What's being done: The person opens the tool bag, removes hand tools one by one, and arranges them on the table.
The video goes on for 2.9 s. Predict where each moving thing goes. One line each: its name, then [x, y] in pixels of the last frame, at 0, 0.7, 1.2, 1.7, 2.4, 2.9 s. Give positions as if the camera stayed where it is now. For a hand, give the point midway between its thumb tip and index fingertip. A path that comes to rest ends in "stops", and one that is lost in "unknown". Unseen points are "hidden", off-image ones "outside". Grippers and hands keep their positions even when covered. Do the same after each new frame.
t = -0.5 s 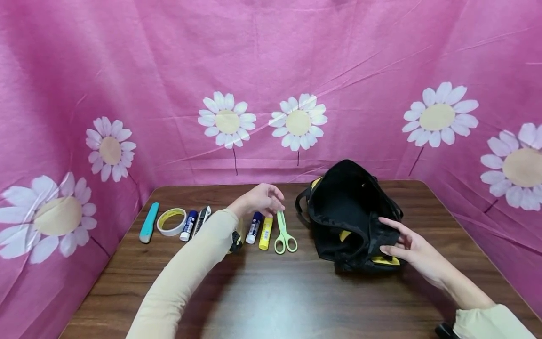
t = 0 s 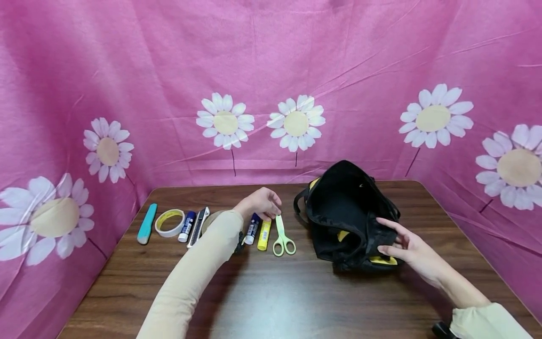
left hand: [285, 212] [286, 214] [275, 202] [218, 189] [195, 208] unknown
right hand: [387, 234] [388, 233] [394, 217] [415, 168] [411, 177] unknown

